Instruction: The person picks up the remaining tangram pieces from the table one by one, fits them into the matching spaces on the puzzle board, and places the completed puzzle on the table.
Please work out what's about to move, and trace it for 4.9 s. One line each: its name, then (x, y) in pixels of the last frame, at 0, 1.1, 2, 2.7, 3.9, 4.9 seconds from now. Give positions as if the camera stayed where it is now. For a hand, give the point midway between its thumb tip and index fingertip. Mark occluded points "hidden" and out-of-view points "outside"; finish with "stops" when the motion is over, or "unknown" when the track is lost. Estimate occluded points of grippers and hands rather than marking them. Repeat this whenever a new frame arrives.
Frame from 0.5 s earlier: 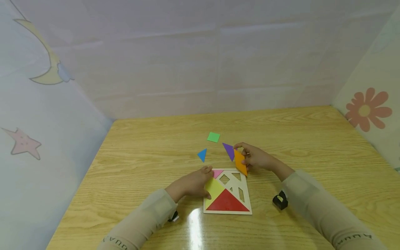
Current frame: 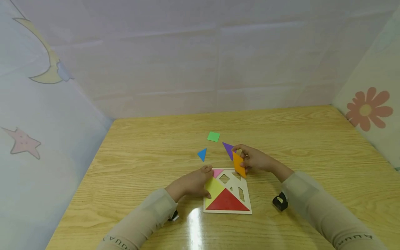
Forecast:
orange parallelogram tangram piece: (239, 165) (238, 171) (237, 174) (239, 176) (240, 181) (241, 185)
right hand: (240, 158) (238, 165) (238, 168) (239, 171) (241, 176) (242, 180)

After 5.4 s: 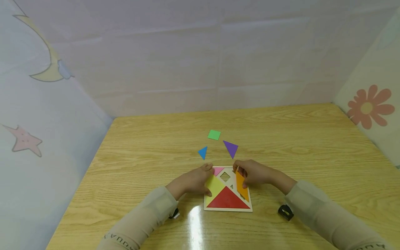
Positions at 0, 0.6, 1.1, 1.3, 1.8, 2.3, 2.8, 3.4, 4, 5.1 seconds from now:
right hand: (243, 180) (243, 183) (244, 185) (244, 185) (244, 186) (245, 188) (244, 187) (248, 190) (249, 191) (250, 180)

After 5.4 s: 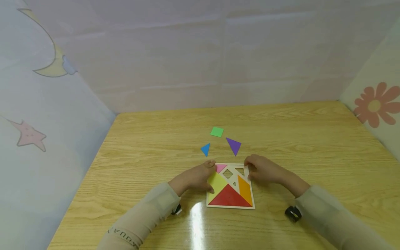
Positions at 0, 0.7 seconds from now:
right hand: (252, 173) (248, 159)

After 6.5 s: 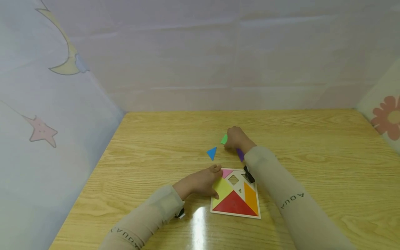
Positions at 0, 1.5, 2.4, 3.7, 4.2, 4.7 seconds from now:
green square tangram piece: (225, 140) (230, 140) (233, 151) (234, 166) (234, 168) (234, 170)
right hand: (233, 144) (233, 140) (235, 152) (238, 167) (238, 170) (238, 173)

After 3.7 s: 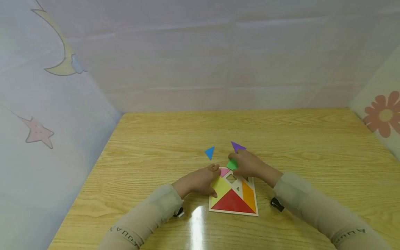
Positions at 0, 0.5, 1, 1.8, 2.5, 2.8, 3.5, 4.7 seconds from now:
green square tangram piece: (233, 165) (232, 167) (232, 169) (232, 173) (229, 176) stops
right hand: (236, 166) (236, 169) (236, 172) (235, 176) stops

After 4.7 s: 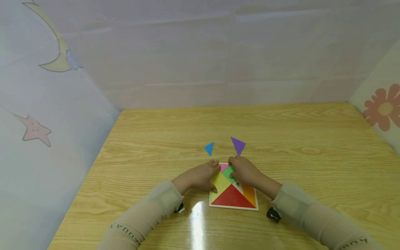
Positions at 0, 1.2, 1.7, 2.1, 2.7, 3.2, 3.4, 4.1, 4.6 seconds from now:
right hand: (233, 173) (240, 177) (242, 181) (245, 183) (248, 187) (252, 191) (252, 193) (255, 198) (257, 200)

